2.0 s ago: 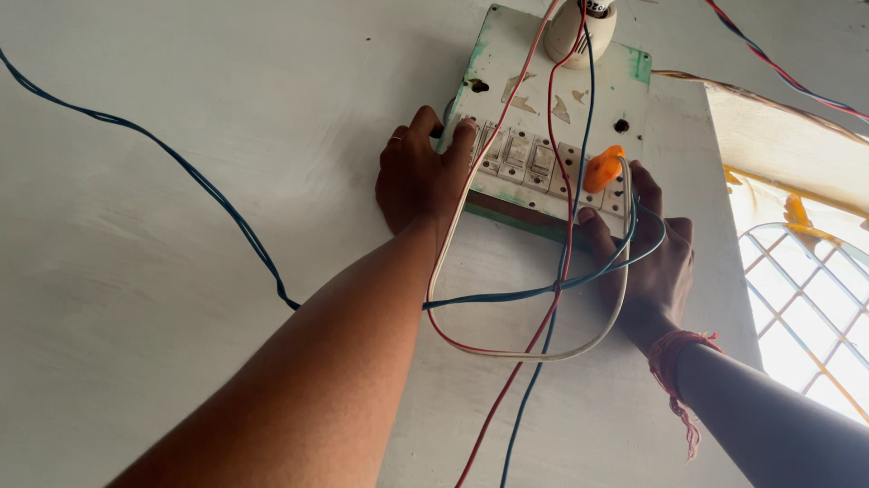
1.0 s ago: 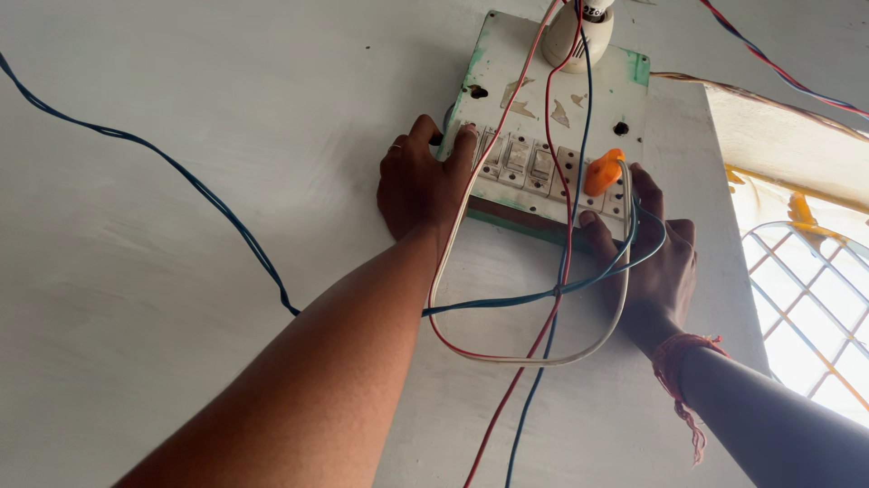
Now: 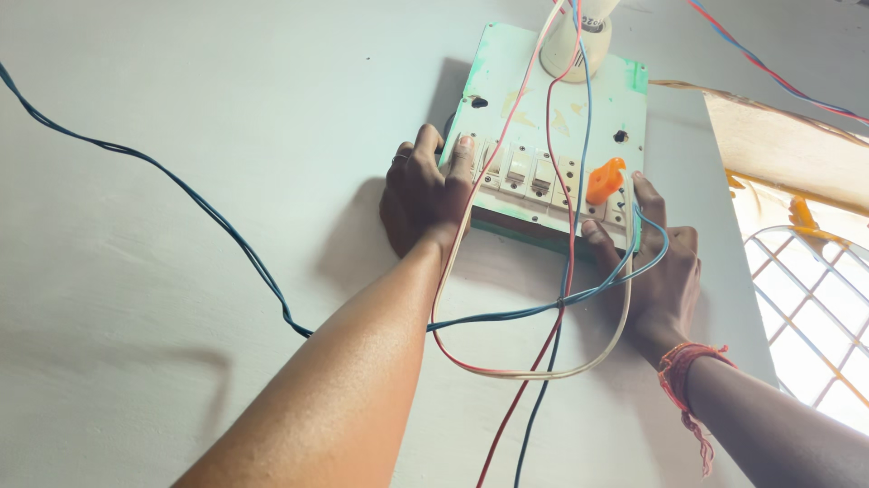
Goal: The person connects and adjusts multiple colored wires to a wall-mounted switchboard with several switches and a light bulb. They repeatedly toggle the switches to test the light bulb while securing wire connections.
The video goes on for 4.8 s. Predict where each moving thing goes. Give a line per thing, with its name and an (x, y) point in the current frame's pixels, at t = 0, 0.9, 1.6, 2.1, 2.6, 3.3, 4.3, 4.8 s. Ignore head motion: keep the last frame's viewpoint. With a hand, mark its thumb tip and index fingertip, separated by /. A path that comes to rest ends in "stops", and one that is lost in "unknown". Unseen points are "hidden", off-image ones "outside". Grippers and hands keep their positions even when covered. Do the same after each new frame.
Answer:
left hand: (466, 138)/(440, 155) (467, 143)/(441, 163) (467, 144)/(440, 162) (469, 144)/(441, 161) (476, 142)/(441, 166) (473, 148)/(473, 125) (518, 221)/(479, 135) (523, 220)/(483, 134)

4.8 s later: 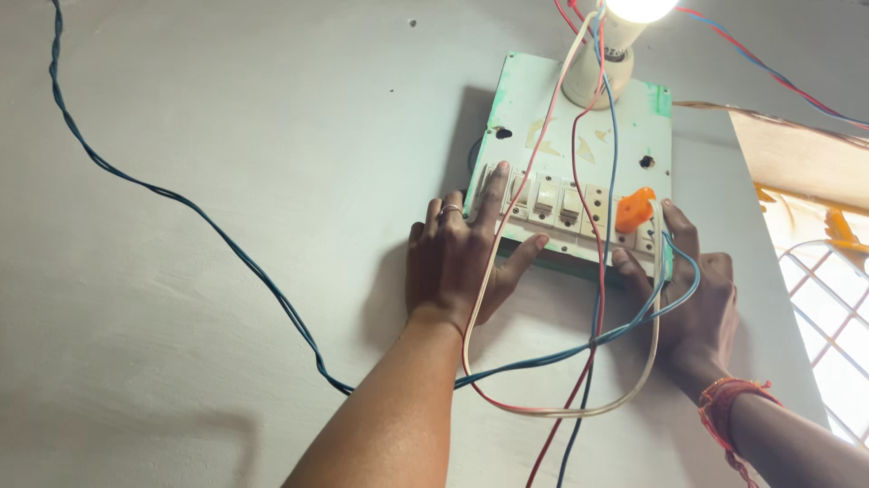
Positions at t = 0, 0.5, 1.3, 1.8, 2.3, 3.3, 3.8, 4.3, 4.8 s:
left hand: (544, 245)/(499, 162) (539, 244)/(496, 162) (541, 243)/(492, 172) stops

